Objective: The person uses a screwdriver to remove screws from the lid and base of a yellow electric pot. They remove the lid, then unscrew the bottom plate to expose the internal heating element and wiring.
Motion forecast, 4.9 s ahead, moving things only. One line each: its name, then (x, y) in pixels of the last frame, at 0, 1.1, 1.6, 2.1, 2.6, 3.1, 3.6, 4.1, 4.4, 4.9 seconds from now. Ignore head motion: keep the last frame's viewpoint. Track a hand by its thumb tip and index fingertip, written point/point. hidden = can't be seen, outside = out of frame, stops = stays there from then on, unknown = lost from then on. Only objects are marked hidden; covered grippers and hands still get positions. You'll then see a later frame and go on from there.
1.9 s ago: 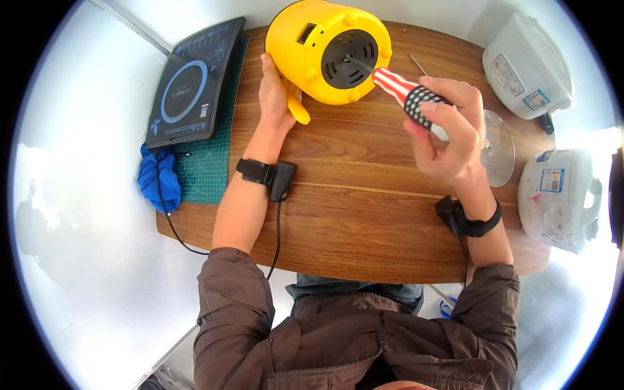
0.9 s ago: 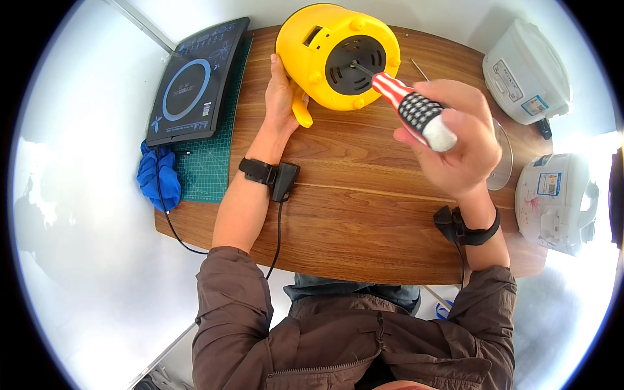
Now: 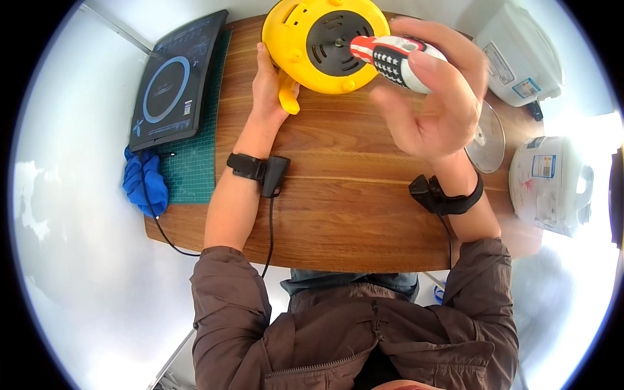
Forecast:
yellow electric pot: (326, 39) (330, 41) (357, 56) (366, 76) (366, 75) (357, 62) (329, 42) (326, 39) (329, 36) (329, 34)
stars-and-stripes screwdriver: (385, 57) (401, 42) (414, 24) (431, 26) (427, 26) (437, 21) (409, 42) (374, 74) (359, 95) (337, 102)
left hand: (261, 46)/(290, 41) (264, 45)/(294, 38) (297, 52)/(317, 48) (306, 44)/(328, 66) (323, 47)/(334, 60) (312, 46)/(310, 35) (293, 54)/(282, 10) (310, 69)/(280, 10) (314, 71)/(283, 13) (313, 69)/(282, 15)
right hand: (370, 82)/(408, 49) (402, 63)/(448, 20) (431, 26)/outside (448, 19)/outside (438, 21)/outside (441, 27)/outside (401, 58)/(444, 23) (366, 92)/(392, 87) (357, 129)/(370, 136) (339, 147)/(329, 166)

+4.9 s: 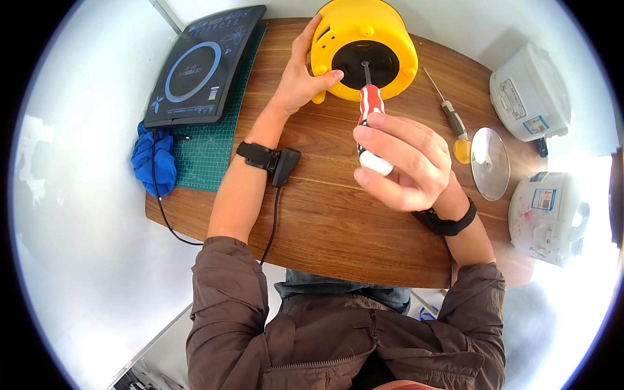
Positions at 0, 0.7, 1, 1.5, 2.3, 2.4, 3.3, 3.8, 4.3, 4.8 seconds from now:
stars-and-stripes screwdriver: (371, 113) (384, 111) (379, 110) (383, 110) (387, 111) (382, 102) (381, 94) (377, 81) (370, 89) (381, 85)
left hand: (343, 79)/(322, 22) (345, 77)/(322, 20) (343, 77)/(321, 21) (344, 77)/(320, 20) (343, 76)/(318, 20) (344, 76)/(319, 21) (344, 74)/(318, 20) (342, 70)/(318, 20) stops
right hand: (365, 155)/(358, 170) (375, 148)/(369, 159) (379, 145)/(369, 152) (373, 152)/(371, 156) (372, 146)/(368, 157) (376, 142)/(372, 151) (372, 143)/(379, 137) (364, 124)/(367, 122) (366, 124)/(356, 127) (374, 118)/(361, 117)

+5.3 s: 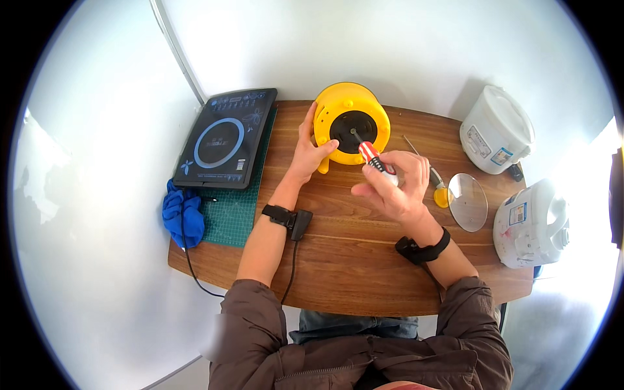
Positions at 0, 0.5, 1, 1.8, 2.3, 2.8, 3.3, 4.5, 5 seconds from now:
yellow electric pot: (351, 123) (322, 111) (314, 115) (315, 115) (313, 115) (314, 115) stops
stars-and-stripes screwdriver: (371, 156) (386, 128) (378, 134) (370, 143) (370, 143) (372, 144) (373, 144) (372, 153) (376, 146)
left hand: (339, 143)/(316, 106) (328, 138)/(291, 105) (325, 139)/(288, 109) (324, 141)/(292, 109) (322, 140)/(292, 108) stops
right hand: (355, 182)/(366, 165) (408, 130)/(409, 120) (394, 136)/(393, 130) (387, 145)/(384, 141) (386, 149)/(385, 141) (384, 150)/(383, 139) (382, 153)/(387, 136) (382, 160)/(383, 147) (383, 155)/(385, 145)

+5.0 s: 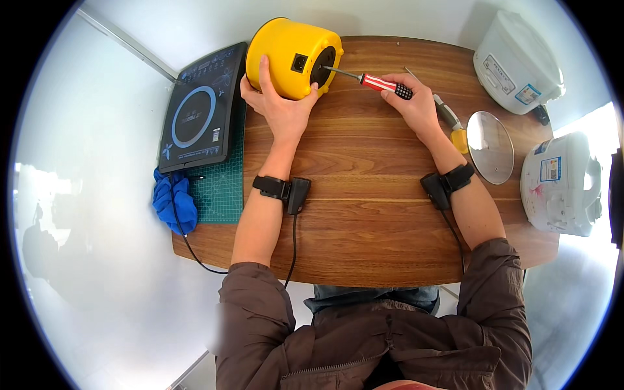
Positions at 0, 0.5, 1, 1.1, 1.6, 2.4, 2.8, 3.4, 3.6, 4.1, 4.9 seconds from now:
right hand: (383, 93)/(384, 81) (382, 93)/(383, 81) (382, 92)/(383, 81) (382, 92)/(383, 81) (382, 94)/(382, 80) (402, 77)/(388, 73) (395, 79)/(380, 77) (393, 77)/(391, 73) (394, 80)/(387, 82) (394, 80)/(388, 76) (385, 87)/(384, 79)

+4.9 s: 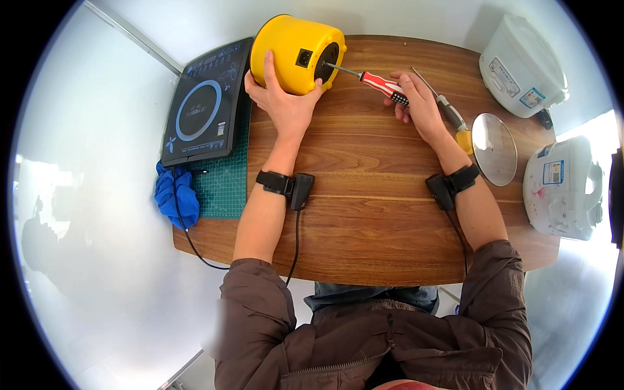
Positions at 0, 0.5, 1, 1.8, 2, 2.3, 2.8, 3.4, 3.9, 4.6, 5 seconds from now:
right hand: (393, 86)/(391, 78) (393, 90)/(391, 75) (389, 93)/(390, 76) (387, 92)/(393, 71) (386, 92)/(387, 78) (388, 92)/(392, 71) (402, 78)/(395, 79) (402, 82)/(397, 75) (402, 79)/(400, 66) (393, 86)/(391, 72) (391, 88)/(394, 69)

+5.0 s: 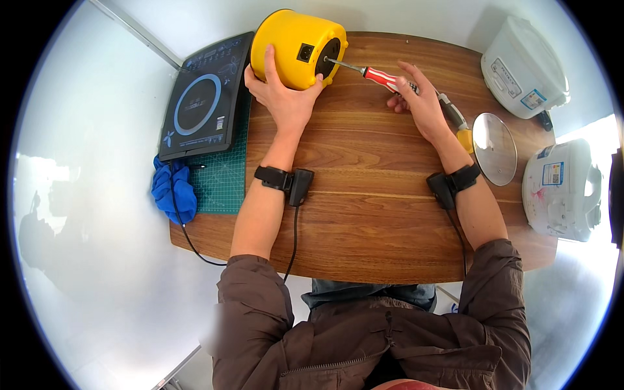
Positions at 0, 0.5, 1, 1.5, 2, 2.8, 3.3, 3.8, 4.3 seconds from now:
yellow electric pot: (298, 50) (300, 49) (303, 48) (315, 49) stops
stars-and-stripes screwdriver: (375, 76) (375, 79) (380, 84) (371, 96) stops
left hand: (319, 79)/(271, 46) (319, 78)/(272, 46) (320, 78)/(274, 45) (330, 82)/(284, 44) (336, 83)/(291, 43) stops
right hand: (394, 85)/(396, 66) (389, 89)/(390, 71) (390, 97)/(393, 74) (383, 106)/(383, 90) (352, 66)/(355, 67) (349, 63)/(350, 64) (351, 65)/(353, 62) (350, 66)/(353, 59) (352, 60)/(347, 67)

